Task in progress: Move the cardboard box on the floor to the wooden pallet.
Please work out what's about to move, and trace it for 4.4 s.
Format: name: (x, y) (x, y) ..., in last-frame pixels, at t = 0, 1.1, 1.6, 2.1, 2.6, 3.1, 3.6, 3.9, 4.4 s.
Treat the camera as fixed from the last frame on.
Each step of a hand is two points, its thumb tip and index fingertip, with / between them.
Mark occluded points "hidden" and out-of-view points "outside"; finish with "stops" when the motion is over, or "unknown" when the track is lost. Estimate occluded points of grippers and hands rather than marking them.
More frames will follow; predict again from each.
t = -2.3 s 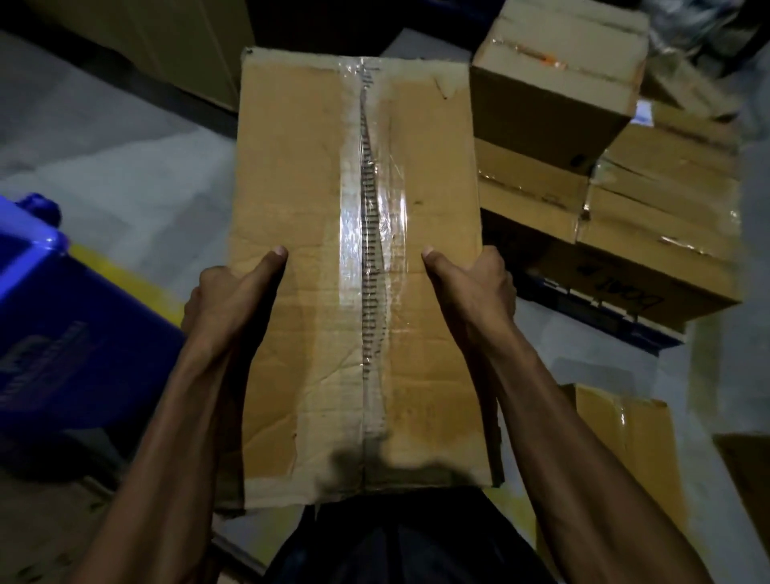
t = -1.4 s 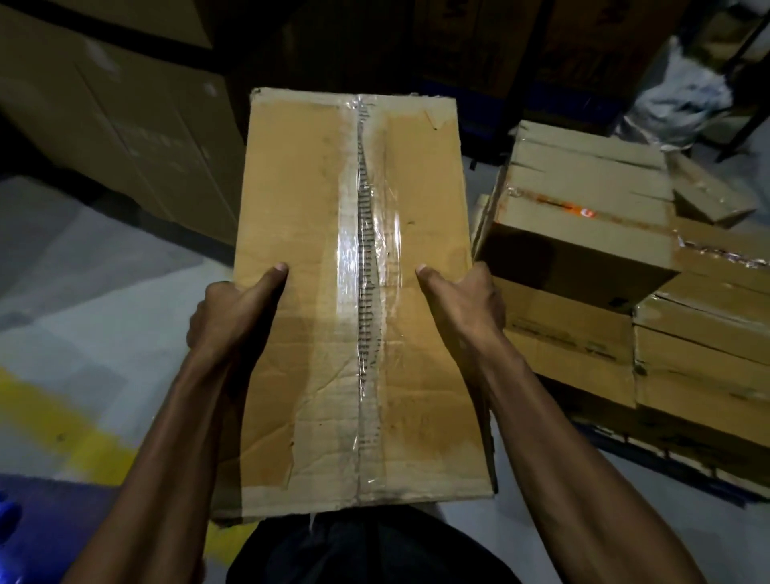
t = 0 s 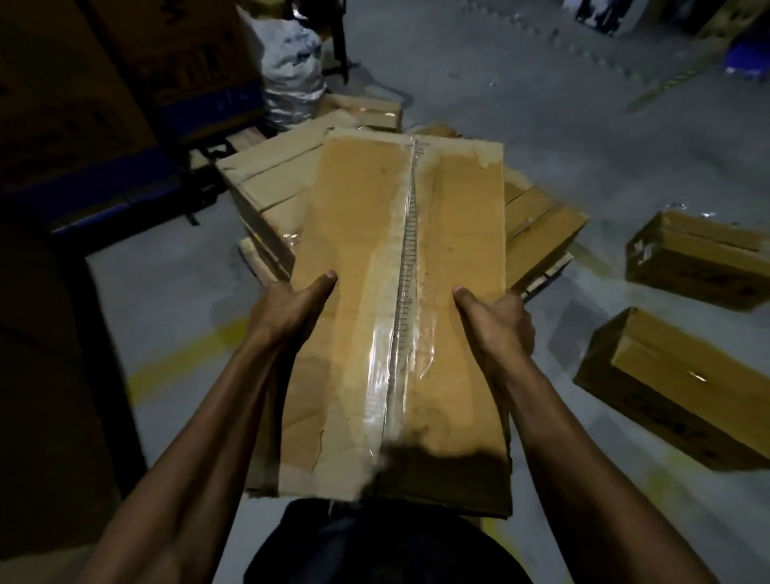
worn brown cardboard box with pale patches: (399, 313) (438, 317) (425, 329) (426, 327) (431, 325) (444, 311) stops
left hand: (335, 266)/(311, 312) (372, 206)/(364, 203) (392, 236)/(384, 225) (406, 245)/(390, 226) (404, 251)/(391, 224) (373, 264)/(362, 256) (373, 261)/(362, 258) (371, 263)/(361, 260) (364, 271)/(369, 246)
right hand: (458, 280)/(488, 294) (447, 252)/(470, 286) (454, 276)/(472, 304) (454, 286)/(467, 307) (452, 283)/(473, 298) (430, 306)/(443, 317) (426, 309)/(449, 323) (425, 313)/(448, 325) (412, 313)/(450, 325)

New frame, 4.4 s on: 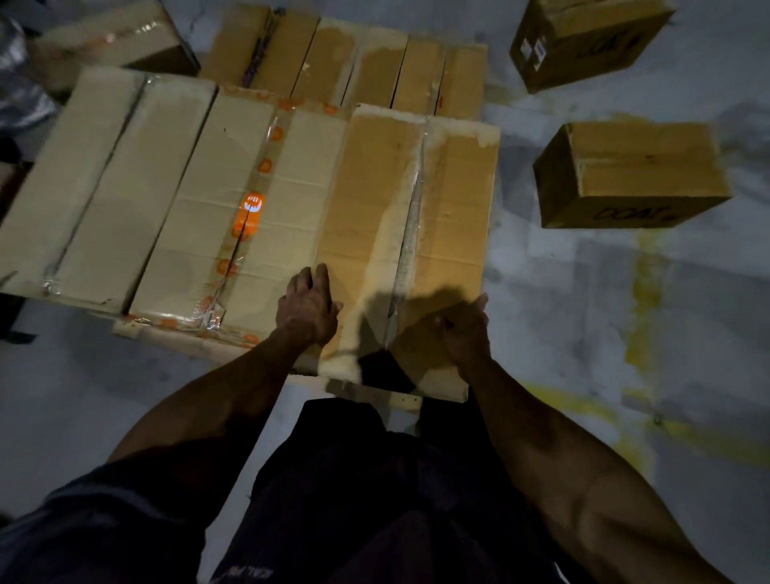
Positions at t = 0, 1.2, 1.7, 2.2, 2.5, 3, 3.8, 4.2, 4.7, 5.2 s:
worn brown cardboard box with pale patches: (409, 247) (399, 232) (359, 234) stops
left hand: (340, 302)/(317, 264) (306, 367)/(303, 341) (465, 383)/(447, 347) (637, 319)/(616, 283) (708, 243)/(679, 221) outside/(752, 149) outside/(743, 67) (762, 44)/(727, 58) outside (670, 165)/(667, 189)
right hand: (436, 315)/(480, 295) (436, 394)/(460, 366) (577, 442)/(595, 418) (741, 376)/(745, 364) outside outside outside outside outside (668, 109)/(648, 102)

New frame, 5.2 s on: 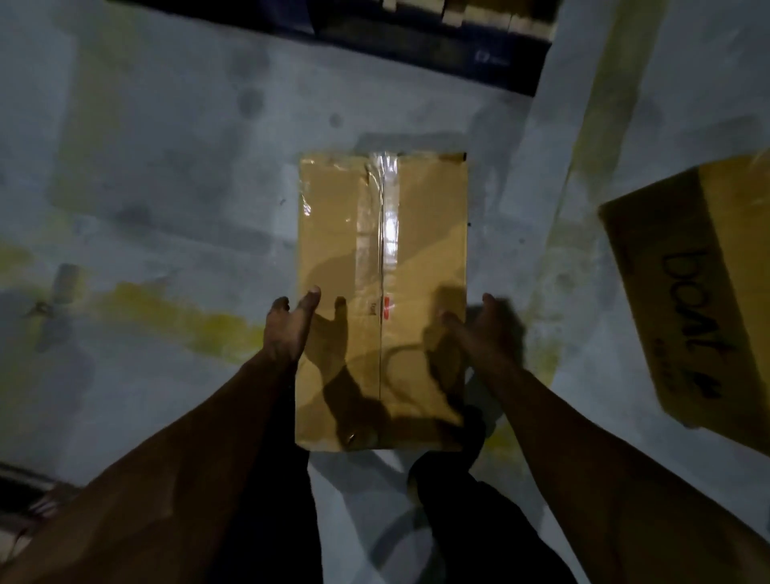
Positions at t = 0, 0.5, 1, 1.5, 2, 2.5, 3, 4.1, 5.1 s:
brown cardboard box with small red label: (381, 299) (382, 293) (406, 285) outside hidden hidden hidden hidden hidden
left hand: (312, 285)/(294, 304) (332, 307)/(322, 310) (339, 264)/(310, 296) unknown
right hand: (447, 307)/(486, 296) (423, 310)/(456, 307) (482, 283)/(526, 288) unknown

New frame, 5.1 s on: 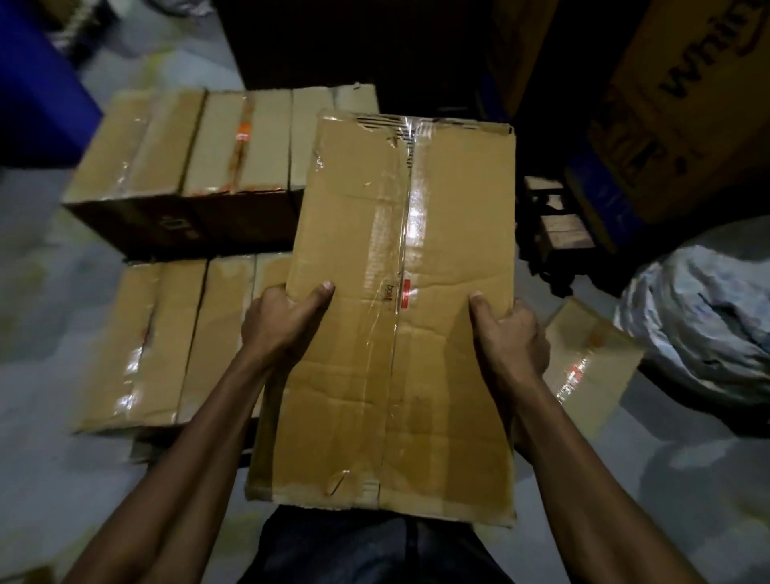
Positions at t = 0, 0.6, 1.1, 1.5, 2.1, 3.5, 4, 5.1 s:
brown cardboard box with small red label: (397, 313) (367, 332) (366, 341) (362, 333) (364, 314) (352, 277) (355, 282) (353, 286)
left hand: (328, 281)/(312, 306) (287, 294)/(271, 322) (293, 294)/(283, 317) (297, 272)/(291, 298) (304, 283)/(275, 275) (273, 384)/(277, 365) (273, 385)/(276, 366) (277, 387)/(273, 351)
right hand: (478, 287)/(494, 309) (402, 280)/(421, 303) (389, 283)/(410, 296) (382, 276)/(402, 283) (379, 277)/(410, 261) (363, 386)/(394, 342) (368, 387)/(393, 343) (369, 381)/(395, 335)

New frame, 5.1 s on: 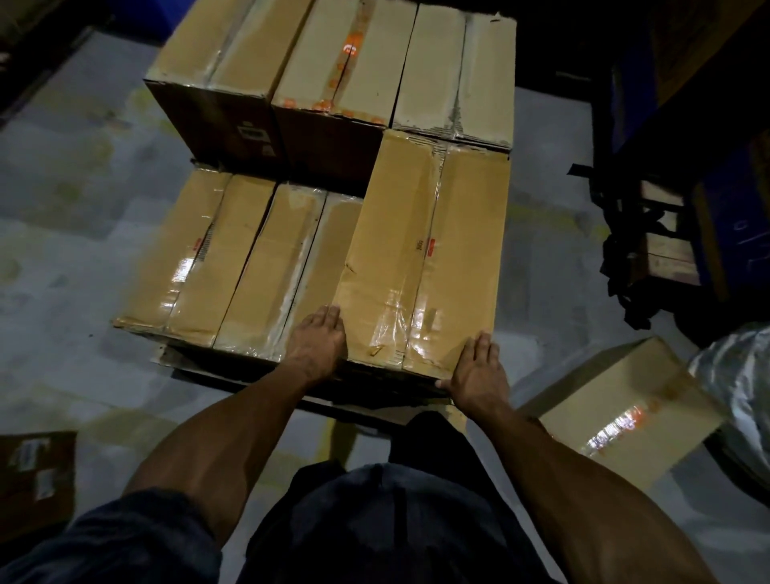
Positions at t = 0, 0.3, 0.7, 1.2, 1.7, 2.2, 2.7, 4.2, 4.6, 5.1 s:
brown cardboard box with small red label: (423, 255) (420, 260) (417, 253) (406, 258) stops
cardboard box with orange logo tape: (626, 415) (626, 415) (626, 415) (626, 415) (626, 415) (626, 415) (626, 415) (636, 422) (706, 411) outside
left hand: (333, 351)/(338, 309) (342, 355)/(337, 311) (361, 370)/(343, 343) (407, 473)/(400, 440) (590, 563)/(562, 530) (749, 477)/(727, 478) (696, 391)/(664, 389) (624, 393)/(593, 392) (706, 376)/(638, 373) outside/(716, 342)
right hand: (436, 377)/(478, 334) (437, 374)/(478, 334) (460, 388)/(479, 379) (530, 577)/(559, 566) outside outside outside (661, 448)/(662, 453) (747, 434)/(744, 443) outside

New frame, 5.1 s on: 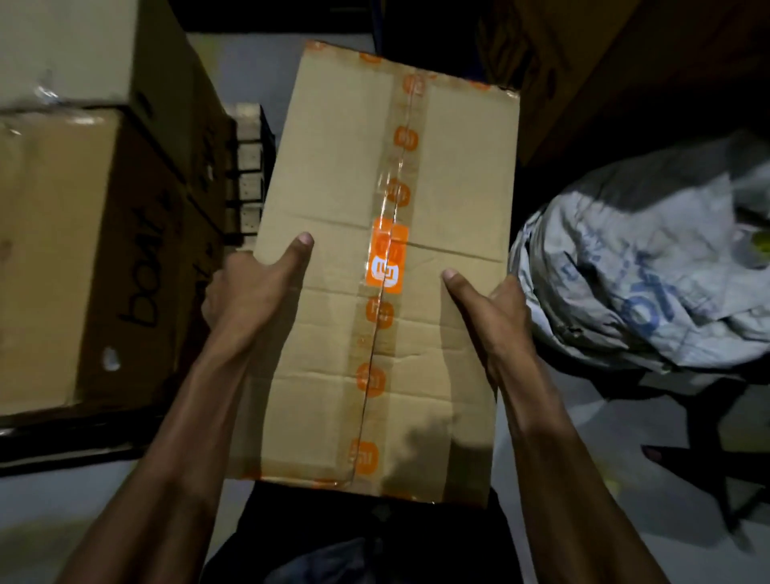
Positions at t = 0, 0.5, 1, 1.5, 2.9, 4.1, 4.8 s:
cardboard box with orange logo tape: (383, 271) (282, 261) (229, 485) outside outside outside outside
left hand: (303, 229)/(272, 264) (89, 197)/(82, 263) outside unknown
right hand: (445, 266)/(476, 277) (376, 228)/(431, 228) (384, 439)/(457, 357) outside outside outside outside

